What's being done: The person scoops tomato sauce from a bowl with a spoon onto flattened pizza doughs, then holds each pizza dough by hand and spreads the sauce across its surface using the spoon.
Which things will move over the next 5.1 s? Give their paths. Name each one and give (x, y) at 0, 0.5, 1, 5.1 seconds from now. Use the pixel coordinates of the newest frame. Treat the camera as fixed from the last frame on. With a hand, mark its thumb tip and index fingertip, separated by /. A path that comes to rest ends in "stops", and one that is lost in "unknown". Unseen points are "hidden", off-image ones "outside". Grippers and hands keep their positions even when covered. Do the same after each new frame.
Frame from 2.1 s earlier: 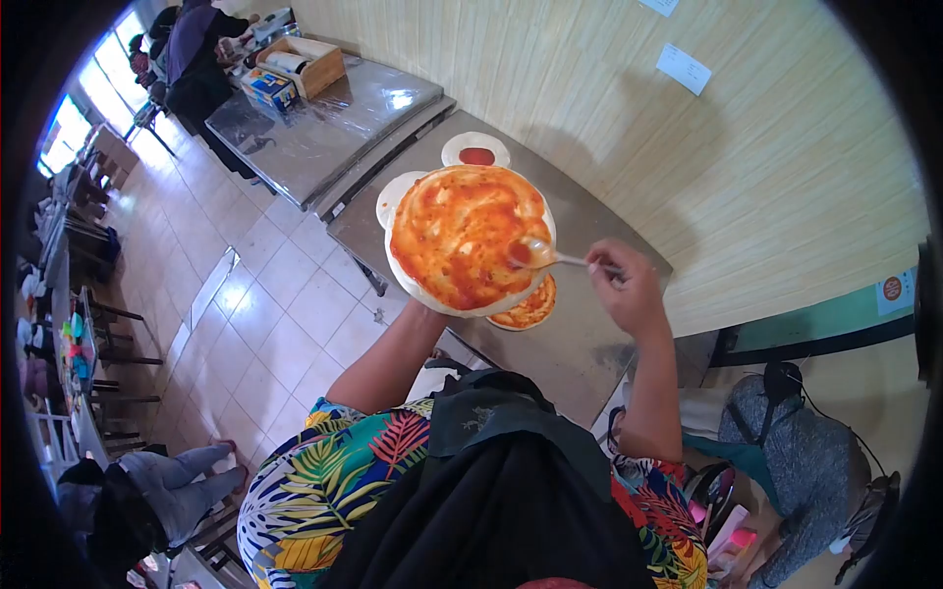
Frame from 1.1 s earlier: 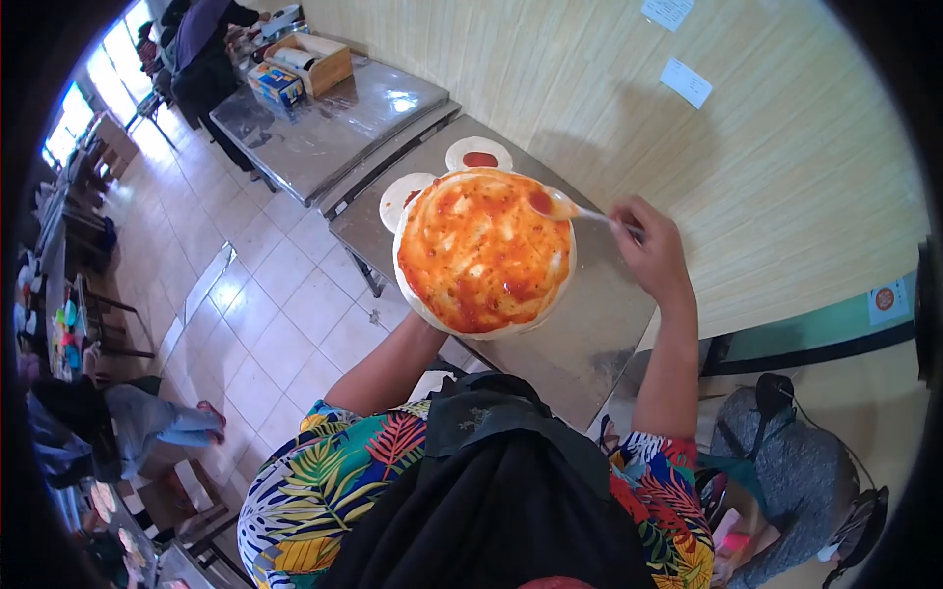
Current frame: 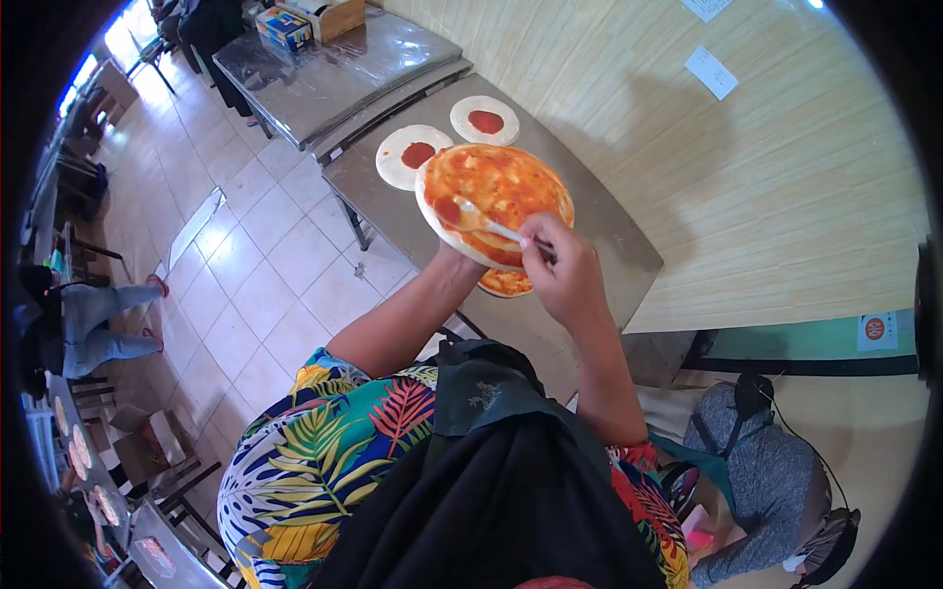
metal spoon: (489, 225) (507, 215) (547, 217) (494, 324)
round pizza dough with sauce: (495, 205) (508, 224) (529, 231) (483, 215)
left hand: (469, 174)/(511, 165) (487, 188)/(520, 180) (518, 193)/(553, 187) (465, 154)/(524, 178)
right hand: (531, 241)/(530, 238) (542, 223)/(543, 222) (581, 231)/(582, 226) (530, 382)/(537, 368)

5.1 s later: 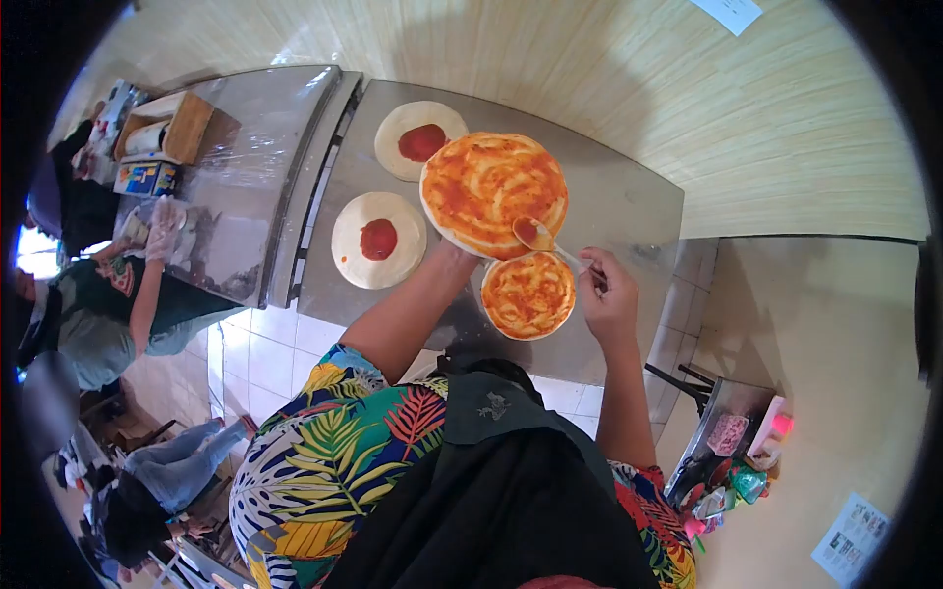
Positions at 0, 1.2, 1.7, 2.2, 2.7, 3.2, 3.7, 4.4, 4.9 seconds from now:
metal spoon: (553, 247) (534, 222) (558, 239) (534, 253) (420, 193) (353, 348) (329, 502) (450, 540) (386, 538)
round pizza dough with sauce: (494, 194) (490, 218) stops
round pizza dough with sauce: (420, 141) (366, 155) (370, 150) (371, 180) (346, 217) (332, 370) (338, 451) (386, 482) (383, 486)
left hand: (476, 166)/(518, 162) (308, 188)/(345, 175) (308, 173)/(345, 154) (325, 169)/(354, 151) (314, 200)/(355, 174) (290, 356)/(322, 321) (295, 455)/(308, 425) (341, 489)/(369, 458) (337, 494)/(356, 462)
right hand: (589, 265)/(588, 256) (547, 244)/(548, 235) (566, 268)/(566, 262) (544, 279)/(546, 268) (449, 222)/(449, 209) (397, 368)/(393, 360) (379, 498)/(373, 497) (488, 532)/(481, 532) (440, 532)/(436, 531)

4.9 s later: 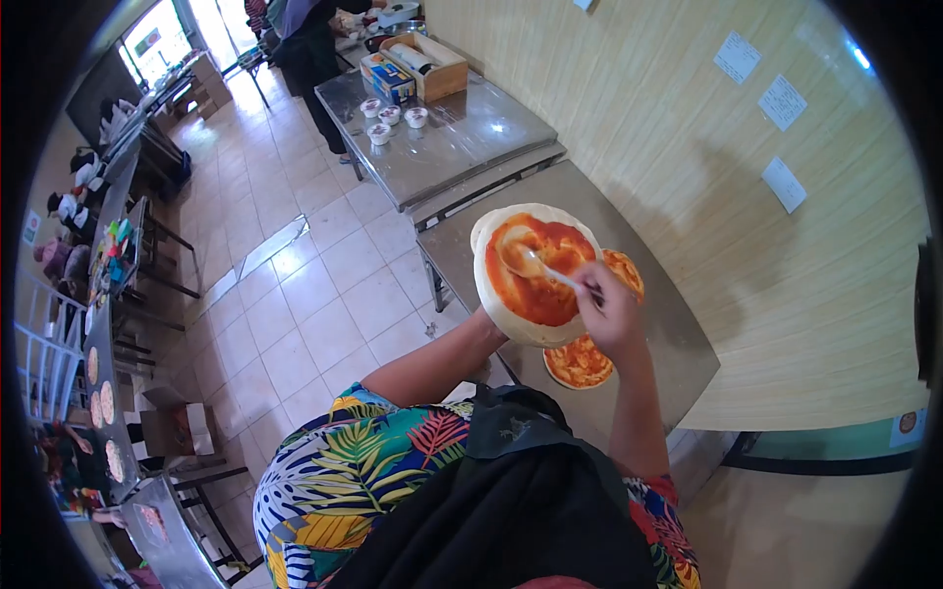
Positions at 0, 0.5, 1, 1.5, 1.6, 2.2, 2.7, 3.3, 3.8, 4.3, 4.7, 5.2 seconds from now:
metal spoon: (545, 269) (576, 229) (621, 239) (642, 281) (612, 293) (557, 288) (595, 299) (602, 273) (641, 272) (629, 232) (585, 301) (556, 277)
round pizza dough with sauce: (538, 274) (544, 265) (559, 264) (554, 263) (547, 260) (539, 255) (530, 252) (543, 255) (559, 258) (572, 269) (571, 272) (569, 277)
left hand: (522, 246)/(556, 239) (536, 239)/(569, 229) (547, 236)/(585, 229) (544, 235)/(581, 229) (540, 236)/(577, 230) (531, 236)/(560, 230) (528, 233)/(556, 228) (527, 241)/(561, 237) (540, 239)/(571, 232) (547, 247)/(579, 239) unknown
right hand: (585, 281)/(585, 278) (603, 257)/(604, 254) (645, 268)/(644, 264) (656, 297)/(655, 293) (646, 304)/(645, 299) (601, 305)/(600, 301) (616, 313)/(615, 306) (637, 292)/(636, 286) (668, 281)/(667, 275) (647, 257)/(645, 254) (624, 296)/(621, 292) (598, 282)/(596, 275)

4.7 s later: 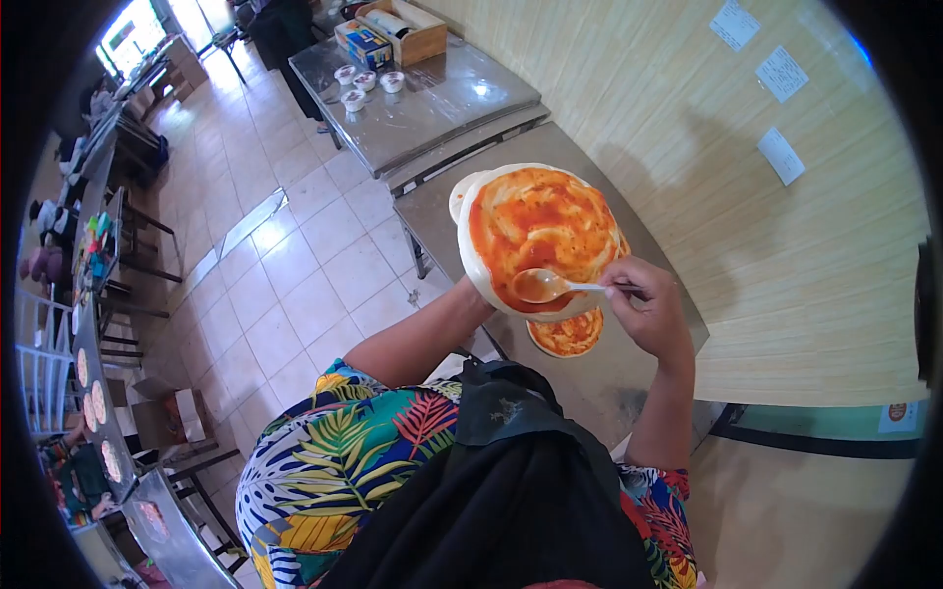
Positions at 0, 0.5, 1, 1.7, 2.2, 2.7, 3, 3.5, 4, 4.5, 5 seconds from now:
metal spoon: (567, 287) (534, 261) (571, 203) (585, 204) (613, 238) (575, 260) (590, 272) (601, 261) (610, 259) (631, 263) (633, 223)
round pizza dough with sauce: (553, 251) (552, 256) (554, 256) (554, 253) (552, 242) (547, 234) (533, 225) (524, 221) (526, 224) hidden hidden
right hand: (612, 283)/(608, 278) (583, 266)/(579, 259) (605, 235)/(605, 228) (619, 239)/(619, 228) (629, 270)/(630, 261) (610, 288)/(608, 280) (617, 297)/(614, 287) (624, 293)/(626, 285) (638, 281)/(638, 273) (669, 272)/(666, 266) (667, 233)/(665, 236)

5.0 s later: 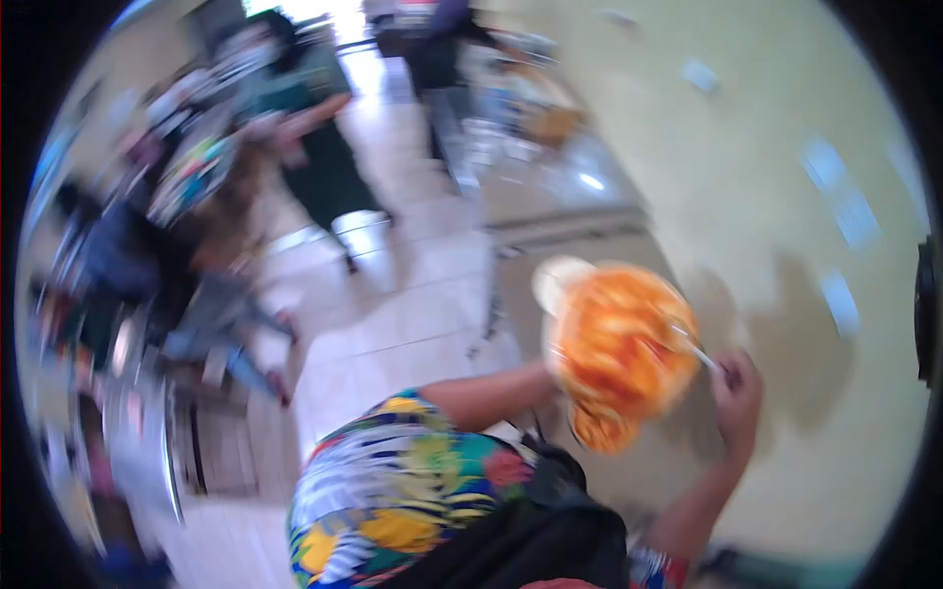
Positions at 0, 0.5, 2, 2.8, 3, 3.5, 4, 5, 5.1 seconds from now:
metal spoon: (693, 348) (657, 311) (598, 326) (586, 350) (550, 362) (611, 357) (638, 301) (657, 351) (659, 340)
round pizza dough with sauce: hidden hidden (566, 331) (553, 318) (555, 319) (553, 321) (566, 317) (618, 286) (619, 285)
right hand: (717, 363)/(715, 365) (682, 333)/(676, 331) (617, 353)/(617, 346) (610, 372)/(611, 368) (586, 382)/(586, 377) (627, 380)/(630, 376) (652, 332)/(655, 326) (660, 368)/(662, 366) (662, 360)/(663, 359)

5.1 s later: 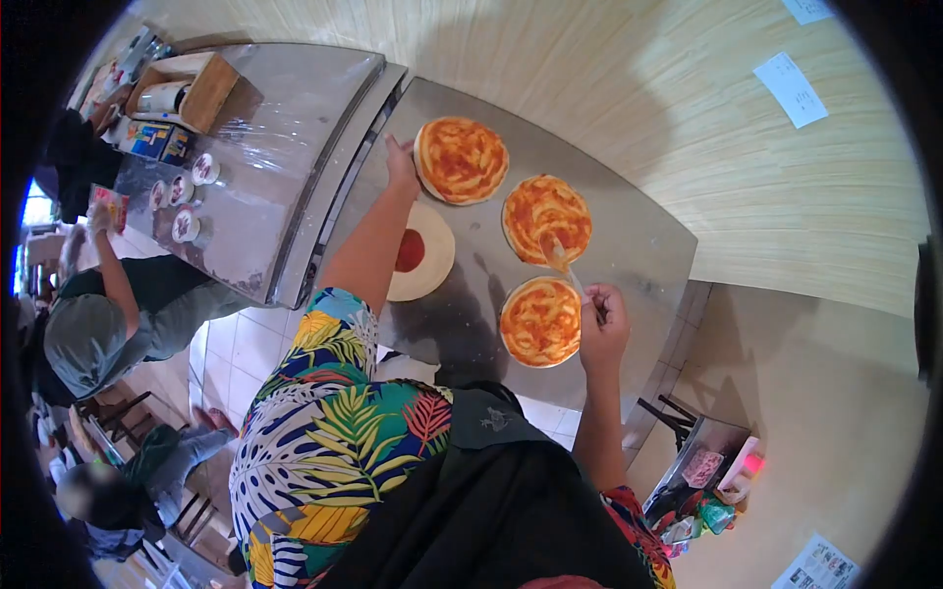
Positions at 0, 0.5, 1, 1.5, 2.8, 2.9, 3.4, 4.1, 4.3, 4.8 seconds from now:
metal spoon: (566, 268) (495, 234) (486, 263) (476, 279) (464, 456) (437, 471) (426, 510) (259, 445) (298, 438) (314, 442)
round pizza dough with sauce: (411, 252) (411, 252) (408, 245) (415, 263) (400, 411) (405, 424) (406, 404) (296, 375) (288, 376) (295, 374)
left hand: (391, 137)/(423, 136) (323, 267)/(339, 272) (339, 256)/(377, 249) (380, 242)/(410, 235) (365, 442)/(389, 418) (371, 457)/(398, 435) (366, 443)/(392, 413) (233, 404)/(247, 378) (231, 407)/(246, 386) (239, 407)/(264, 383)
right hand: (587, 299)/(588, 295) (525, 260)/(526, 253) (517, 283)/(517, 276) (507, 300)/(508, 292) (485, 459)/(483, 453) (474, 474)/(473, 469) (472, 502)/(468, 502) (291, 450)/(283, 444) (326, 449)/(321, 439) (353, 456)/(353, 449)

